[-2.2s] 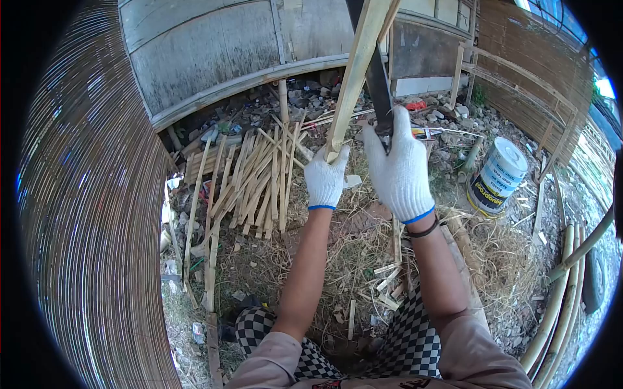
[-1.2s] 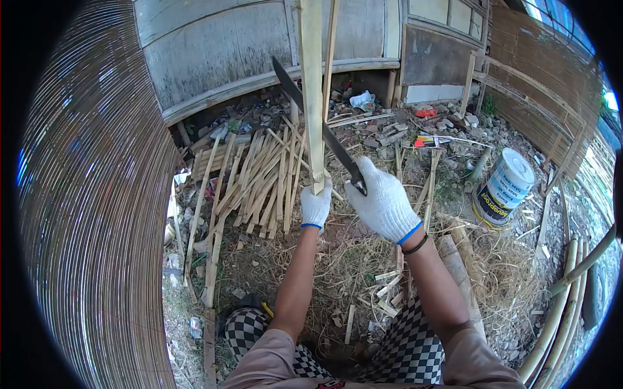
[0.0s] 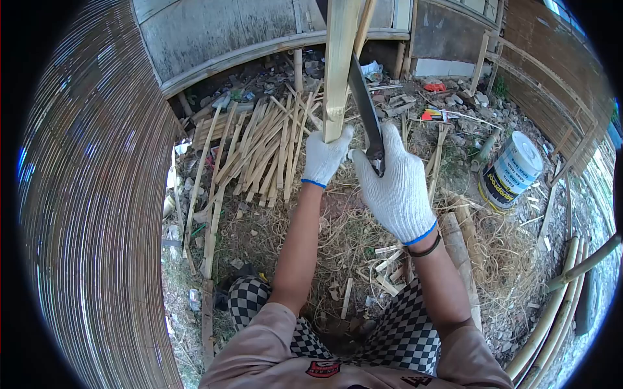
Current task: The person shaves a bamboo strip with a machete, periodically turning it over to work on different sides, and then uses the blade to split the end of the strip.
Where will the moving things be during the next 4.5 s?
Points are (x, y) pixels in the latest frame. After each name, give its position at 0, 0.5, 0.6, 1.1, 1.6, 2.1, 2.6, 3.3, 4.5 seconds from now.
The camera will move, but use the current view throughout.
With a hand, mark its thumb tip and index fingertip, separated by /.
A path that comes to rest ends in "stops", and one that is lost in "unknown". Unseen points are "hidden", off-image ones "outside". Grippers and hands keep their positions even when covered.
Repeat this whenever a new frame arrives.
wide bamboo strip: (339, 58) (360, 76) (369, 77) (310, 76) (307, 73) (313, 90) (355, 80) (365, 82) (256, 61)
machete: (360, 97) (331, 148) (343, 148) (326, 134) (322, 149) (323, 152) (334, 147) (349, 158) (307, 176)
thin bamboo sliver: (364, 27) (404, 53) (412, 52) (326, 51) (333, 52) (334, 70) (388, 47) (393, 68) (279, 35)
left hand: (350, 133)/(347, 140) (334, 183)/(319, 165) (336, 174)/(328, 172) (333, 166)/(331, 174) (329, 195)/(305, 179) (325, 202)/(310, 186) (331, 182)/(328, 182) (333, 180)/(328, 186) outside
right hand: (359, 162)/(371, 143) (358, 196)/(361, 181) (370, 196)/(375, 180) (340, 179)/(348, 165) (341, 193)/(346, 177) (338, 195)/(345, 178) (367, 193)/(373, 178) (343, 190)/(352, 188) (319, 210)/(326, 199)

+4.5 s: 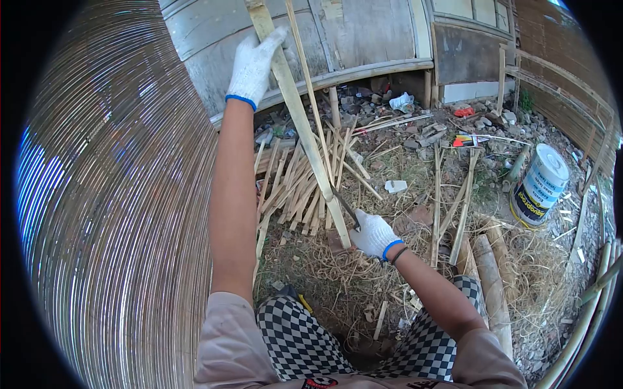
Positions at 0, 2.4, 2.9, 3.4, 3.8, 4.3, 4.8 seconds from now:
wide bamboo strip: (295, 109) (315, 141) (305, 166) (308, 150) (309, 140) (326, 132) (333, 129)
machete: (343, 202) (337, 179) (328, 217) (345, 199) (341, 193) (353, 205) (355, 200)
thin bamboo sliver: (310, 88) (321, 116) (318, 154) (322, 141) (330, 134) (346, 119) (358, 118)
left hand: (284, 30)/(286, 38) (300, 21)/(314, 22) (286, 58)/(295, 57) (241, 13)/(249, 39) (258, 17)/(267, 37) (309, 18)/(320, 24) (324, 15)/(330, 19)
right hand: (353, 231)/(359, 222) (358, 195)/(368, 199) (340, 236)/(346, 237) (343, 210)/(353, 214) (332, 212)/(334, 219) (353, 213)/(357, 215) (350, 208)/(350, 223)

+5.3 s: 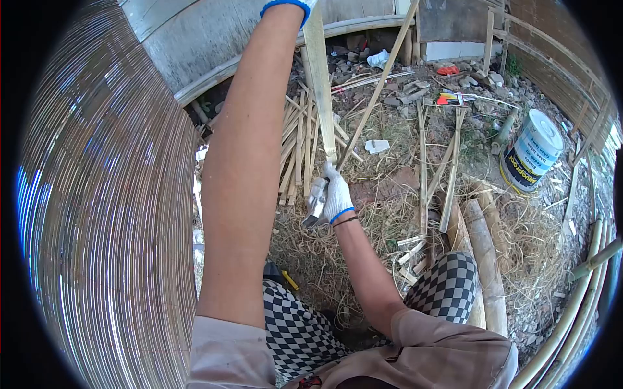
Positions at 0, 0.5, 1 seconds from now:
wide bamboo strip: (319, 73) (309, 91) (276, 98)
machete: (326, 173) (333, 132) (331, 179)
thin bamboo sliver: (384, 78) (330, 71) (299, 93)
right hand: (329, 163)/(325, 176) (331, 146)/(341, 161) (331, 187)/(338, 191)

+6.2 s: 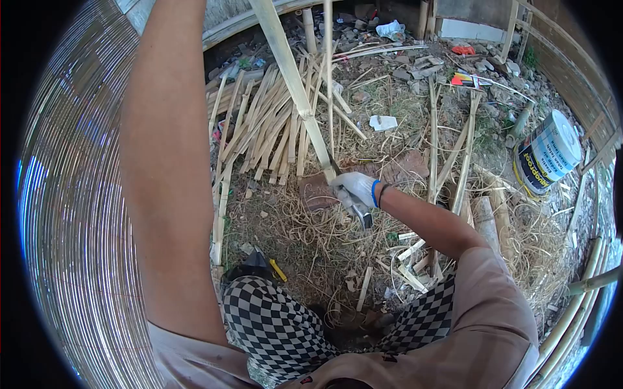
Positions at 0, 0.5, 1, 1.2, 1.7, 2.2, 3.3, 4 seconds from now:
wide bamboo strip: hidden hidden (269, 62) (244, 58) (131, 68) (136, 176) (153, 201) (183, 191)
machete: hidden hidden (340, 190) (343, 187) (382, 149) (379, 212) (371, 211) (375, 221)

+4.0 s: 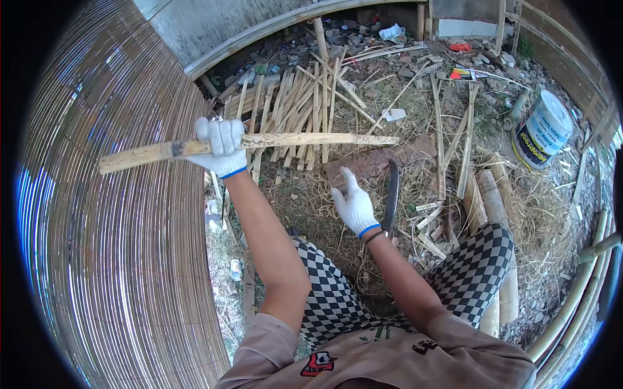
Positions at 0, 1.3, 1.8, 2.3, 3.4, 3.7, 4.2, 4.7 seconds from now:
wide bamboo strip: (255, 141) (295, 140) (302, 142) (298, 143) (241, 139) (230, 143) (223, 148) (234, 147)
left hand: (166, 154)/(202, 143) (174, 145)/(205, 144) (173, 151)/(204, 144) (177, 145)/(205, 143) (161, 163)/(179, 137) (143, 158)/(149, 137) (142, 163)/(153, 139) (142, 163)/(151, 140)
right hand: (334, 191)/(344, 170) (340, 160)/(357, 139) (359, 157)/(374, 139) (363, 153)/(366, 158) (289, 145)/(294, 131) (290, 147)/(294, 132) (245, 182)/(242, 146) (252, 181)/(251, 141)

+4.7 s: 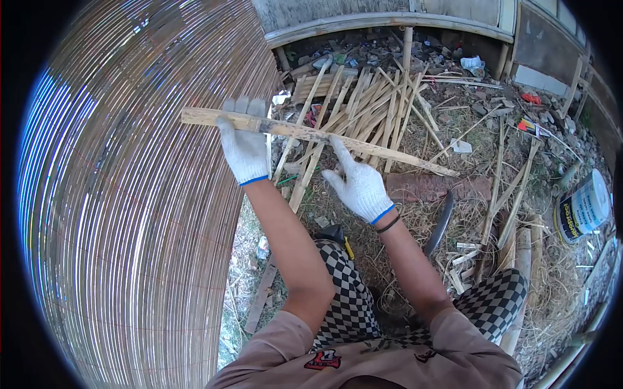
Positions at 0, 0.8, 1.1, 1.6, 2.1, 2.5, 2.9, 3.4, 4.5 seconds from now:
wide bamboo strip: (321, 137) (338, 168) (344, 155) (338, 149) (376, 152) (377, 143) (404, 128) (408, 138) (426, 147)
machete: (440, 226) (440, 226) (443, 218) (431, 234) (434, 235) (458, 212) (449, 124) (420, 118) (428, 131)
left hand: (218, 122)/(232, 100) (201, 175)/(220, 177) (192, 131)/(227, 130) (142, 177)/(179, 160) (169, 133)/(230, 129) (203, 125)/(282, 110) (291, 78)/(353, 91) (298, 86)/(368, 109) (325, 101)/(390, 123)
right hand: (327, 174)/(337, 135) (422, 201)/(431, 202) (431, 241)/(436, 239) (413, 255)/(419, 259) (418, 251)/(414, 254) (434, 223)/(431, 223) (455, 190)/(460, 186) (438, 178)/(446, 177) (436, 180)/(446, 176)

